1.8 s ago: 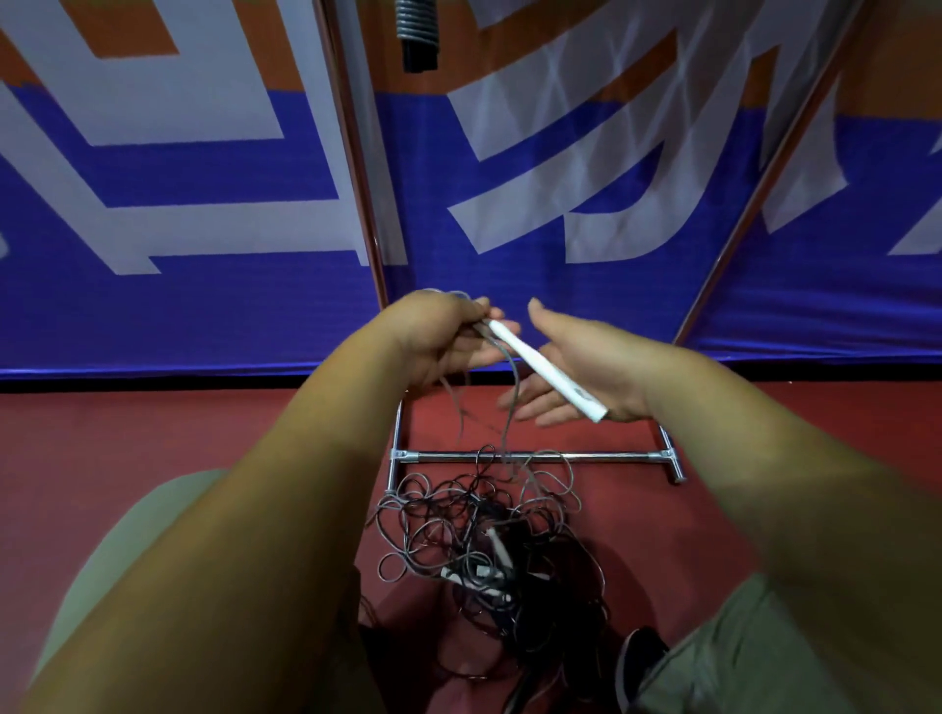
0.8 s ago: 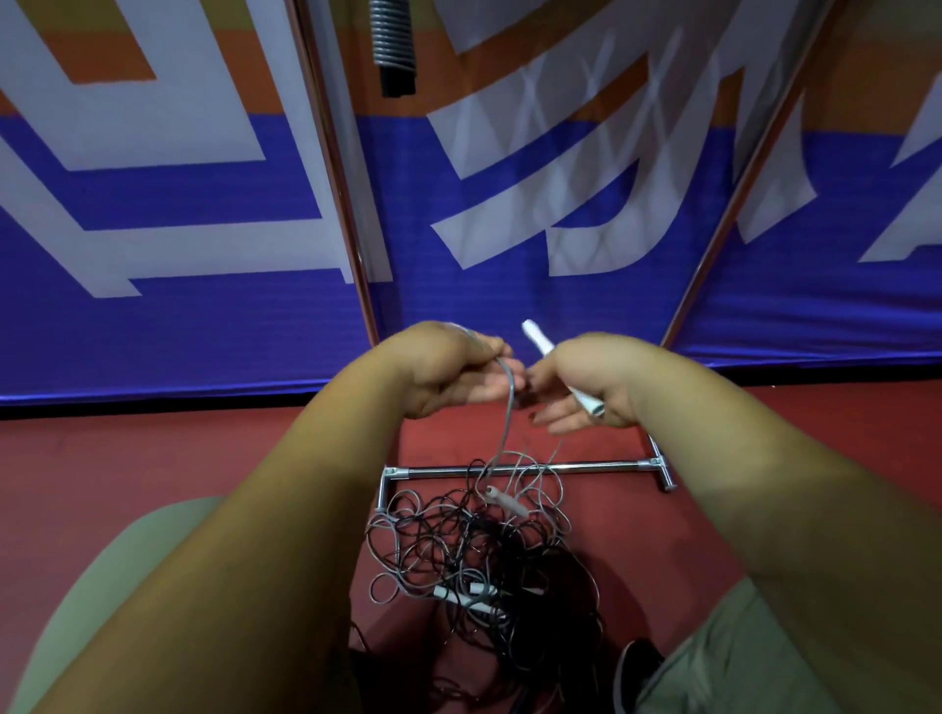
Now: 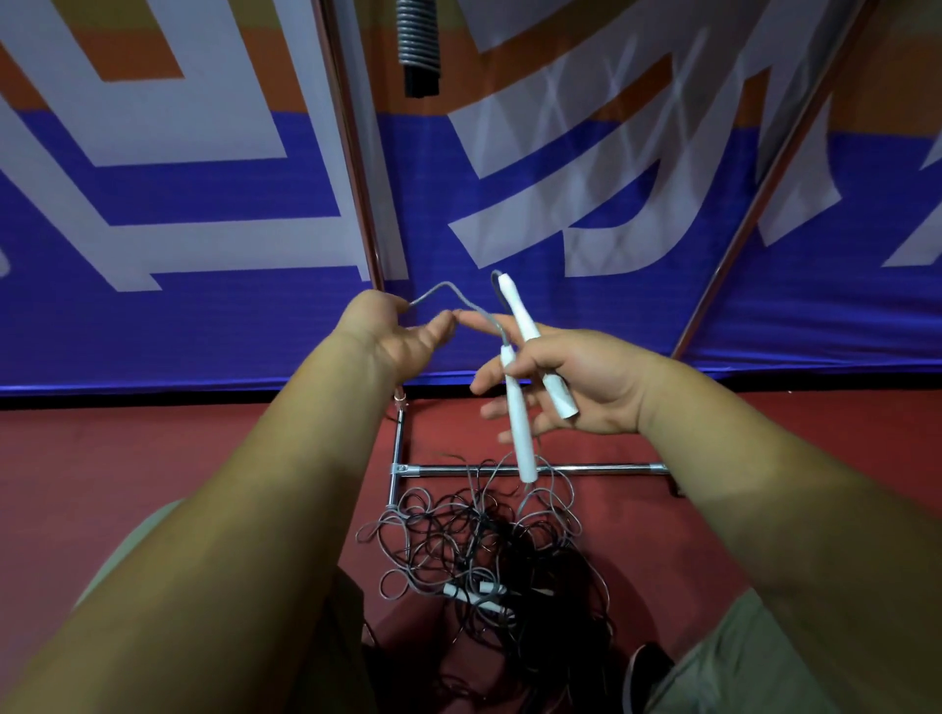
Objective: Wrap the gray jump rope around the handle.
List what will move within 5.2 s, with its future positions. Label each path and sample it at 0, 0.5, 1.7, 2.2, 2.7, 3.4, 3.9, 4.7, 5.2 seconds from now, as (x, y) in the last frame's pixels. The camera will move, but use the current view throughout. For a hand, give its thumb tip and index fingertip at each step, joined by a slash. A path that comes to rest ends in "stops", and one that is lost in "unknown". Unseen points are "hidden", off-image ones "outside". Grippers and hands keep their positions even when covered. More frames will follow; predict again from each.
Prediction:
gray jump rope with white handles: (527, 361) (544, 365) (546, 291) (562, 280) (555, 290) (539, 295) (542, 306) (571, 277) (620, 239)
left hand: (413, 309)/(429, 325) (503, 337)/(509, 331) (489, 274)/(505, 285) (493, 333)/(507, 324) (524, 276)/(524, 299) (524, 305)/(523, 304) (527, 289)/(534, 298) (504, 338)/(517, 322) (536, 350)/(526, 360)
right hand: (508, 374)/(463, 330) (502, 368)/(490, 367) (552, 310)/(561, 319) (548, 300)/(548, 307) (543, 331)/(526, 309) (522, 331)/(526, 327) (505, 331)/(508, 332) (525, 296)/(522, 303) (573, 257)/(564, 248)

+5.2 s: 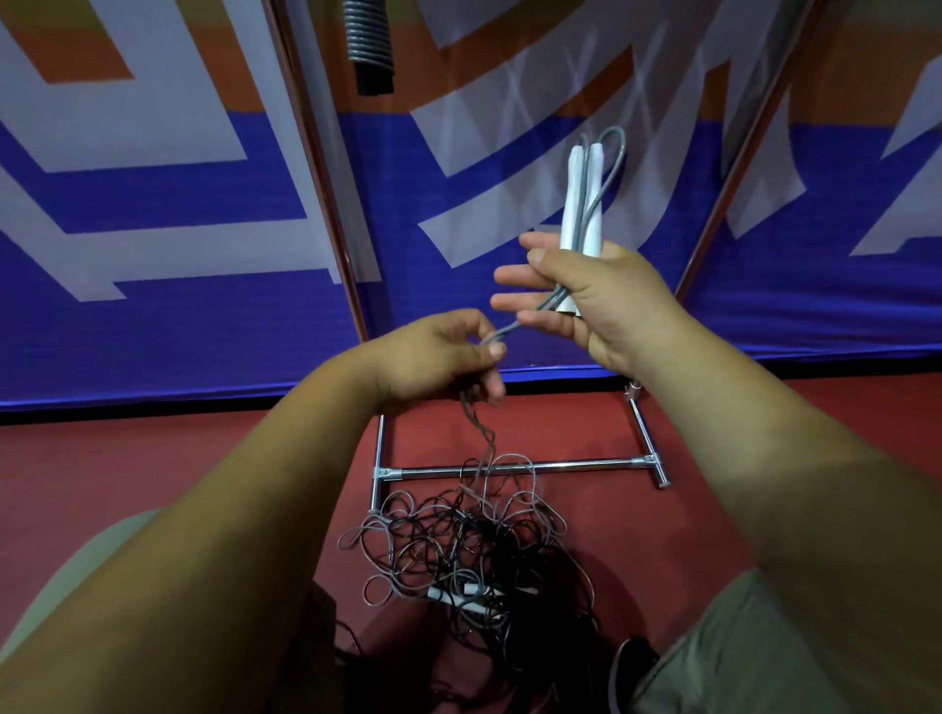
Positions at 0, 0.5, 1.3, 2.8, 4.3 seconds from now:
gray jump rope with white handles: (580, 236) (542, 261) (485, 422) (492, 324) (512, 311)
left hand: (501, 350)/(492, 360) (442, 324)/(459, 323) (475, 357)/(476, 335) (506, 280)/(483, 334) (495, 335)/(504, 375)
right hand: (533, 254)/(525, 246) (507, 293)/(512, 302) (501, 476)/(506, 473) (507, 359)/(518, 342) (503, 344)/(509, 350)

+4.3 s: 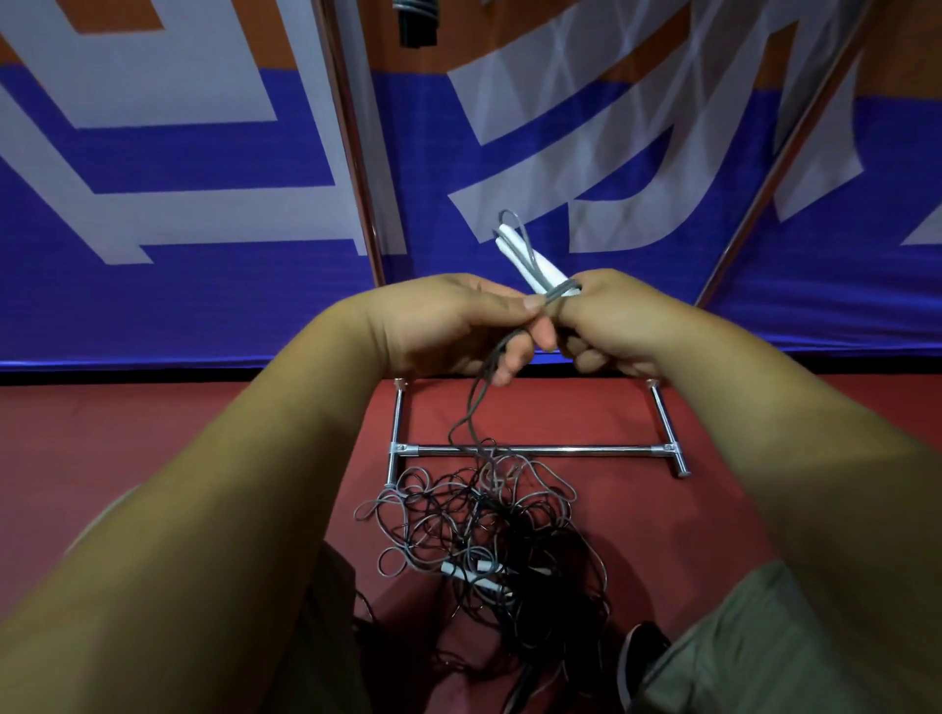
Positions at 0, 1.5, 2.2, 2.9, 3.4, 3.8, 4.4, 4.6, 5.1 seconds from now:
gray jump rope with white handles: (552, 284) (517, 327) (497, 374) (610, 89) hidden hidden outside (574, 170) (500, 278)
left hand: (536, 308)/(544, 349) (504, 324)/(520, 316) (490, 334)/(504, 325) (562, 118)/(587, 57) unknown
right hand: (539, 320)/(545, 325) (529, 374)/(530, 366) (516, 430)/(508, 410) (643, 164)/(633, 151) unknown

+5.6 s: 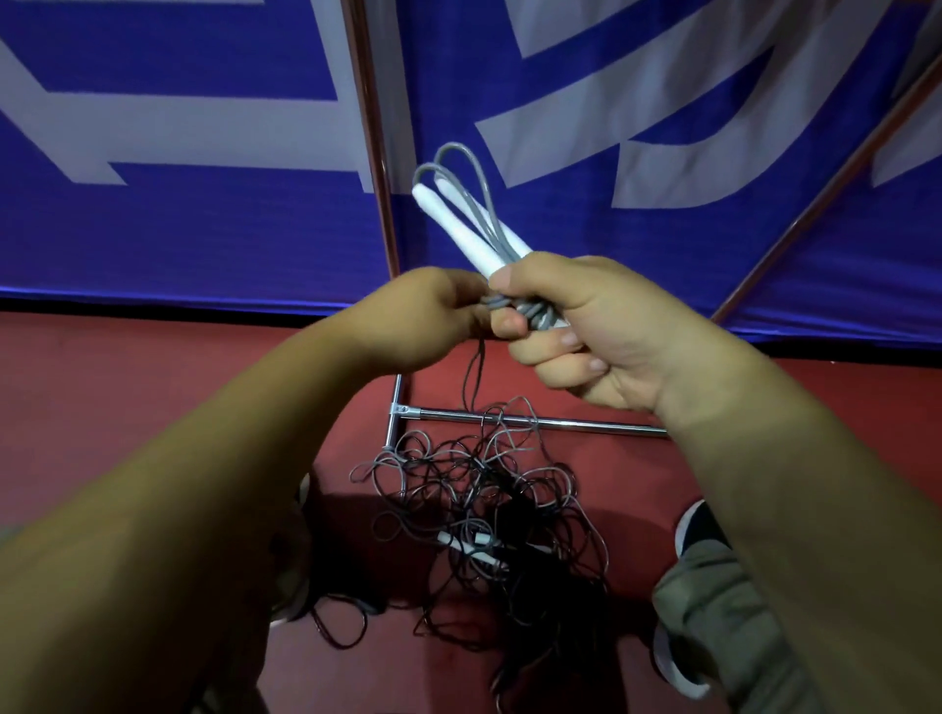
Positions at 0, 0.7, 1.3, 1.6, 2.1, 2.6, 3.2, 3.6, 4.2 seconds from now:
gray jump rope with white handles: (503, 262) (505, 399) (515, 275) (534, 249) (553, 246) (519, 263) (533, 263) (536, 256) (504, 372)
left hand: (506, 314)/(507, 321) (502, 295)/(507, 298) (461, 328)/(451, 346) (491, 277)/(494, 313) (501, 305)/(516, 332) (526, 313)/(504, 352) (511, 350)/(504, 366) (503, 373)/(506, 399) (496, 297)/(505, 293)
right hand: (494, 288)/(508, 304) (505, 432)/(514, 433) (486, 297)/(500, 305) (537, 213)/(518, 267) (543, 228)/(554, 258) (509, 268)/(531, 286) (528, 277)/(536, 288) (520, 245)/(542, 263) (503, 421)/(505, 403)

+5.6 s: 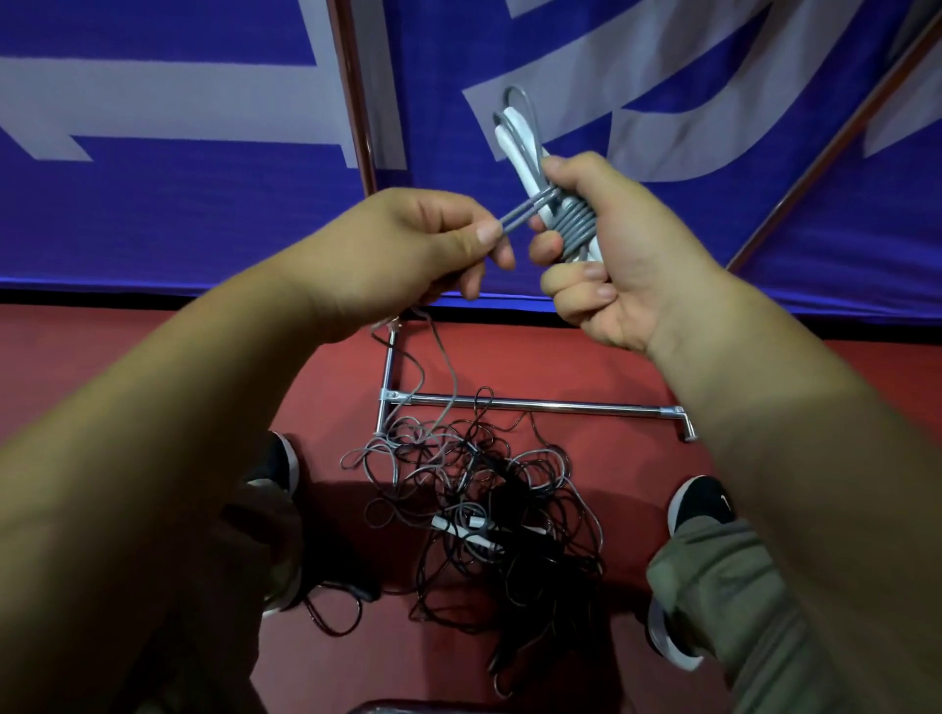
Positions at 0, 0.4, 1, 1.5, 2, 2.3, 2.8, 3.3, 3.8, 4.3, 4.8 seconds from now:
gray jump rope with white handles: (555, 202) (545, 215) (535, 230) (525, 239) (531, 239) (494, 265) (475, 371) (497, 279) (521, 232) (554, 214) (525, 230)
left hand: (489, 226)/(503, 265) (480, 271)/(484, 301) (464, 284)/(481, 306) (466, 283)/(481, 300) (485, 312)/(489, 324) (477, 286)/(485, 290) (474, 298)/(489, 286) (441, 307)/(452, 290) (484, 235)/(493, 259) (484, 260)/(513, 256) (486, 296)/(494, 307)
right hand: (541, 168)/(544, 221) (536, 206)/(537, 225) (530, 224)/(532, 232) (509, 215)/(509, 240) (529, 237)/(525, 244) (496, 278)/(490, 286) (469, 391)/(482, 391) (495, 312)/(501, 313) (536, 163)/(505, 230) (550, 185)/(548, 217) (514, 222)/(520, 232)

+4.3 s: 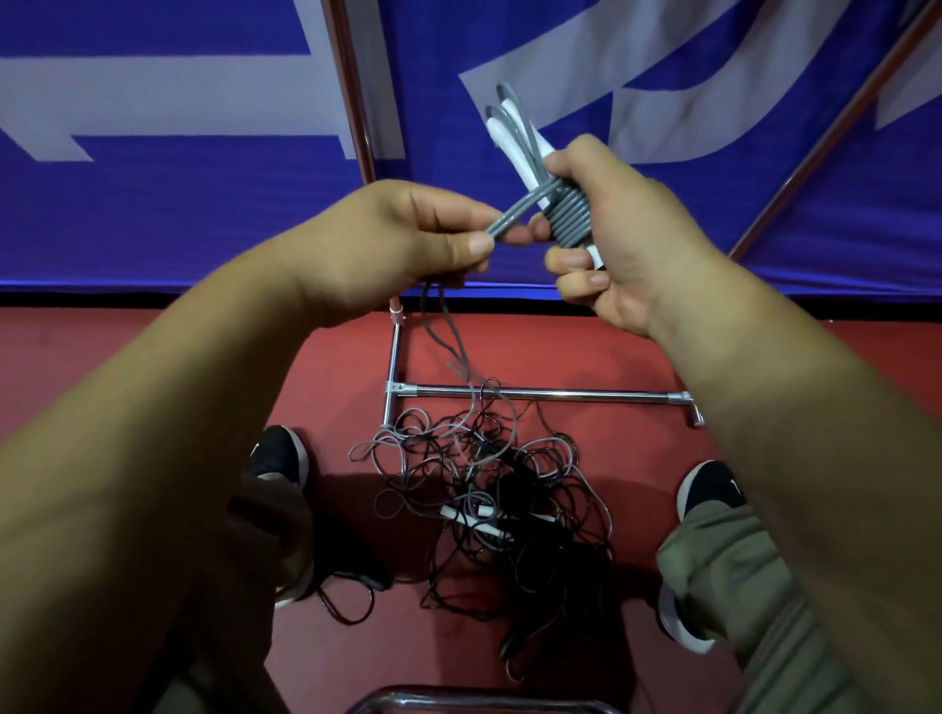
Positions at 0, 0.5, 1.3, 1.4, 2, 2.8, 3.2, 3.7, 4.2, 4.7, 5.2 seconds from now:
gray jump rope with white handles: (553, 196) (524, 213) (505, 354) (512, 367) (556, 312) (567, 247) (562, 252) (551, 257) (535, 355) (565, 288) (551, 259)
left hand: (483, 245)/(513, 241) (487, 283)/(495, 294) (488, 306)/(498, 299) (506, 295)/(513, 285) (500, 338)/(505, 300) (512, 280)/(539, 289) (507, 306)/(518, 321) (514, 291)/(502, 299) (515, 287)/(512, 269) (493, 311)/(516, 271) (512, 281)/(506, 293)
right hand: (550, 166)/(547, 200) (513, 205)/(519, 216) (492, 347)/(488, 369) (498, 362)/(496, 379) (533, 317)/(538, 320) (555, 218)/(547, 249) (554, 232)/(551, 254) (539, 229)/(530, 268) (510, 352)/(514, 368) (553, 290)/(566, 308) (537, 210)/(543, 253)

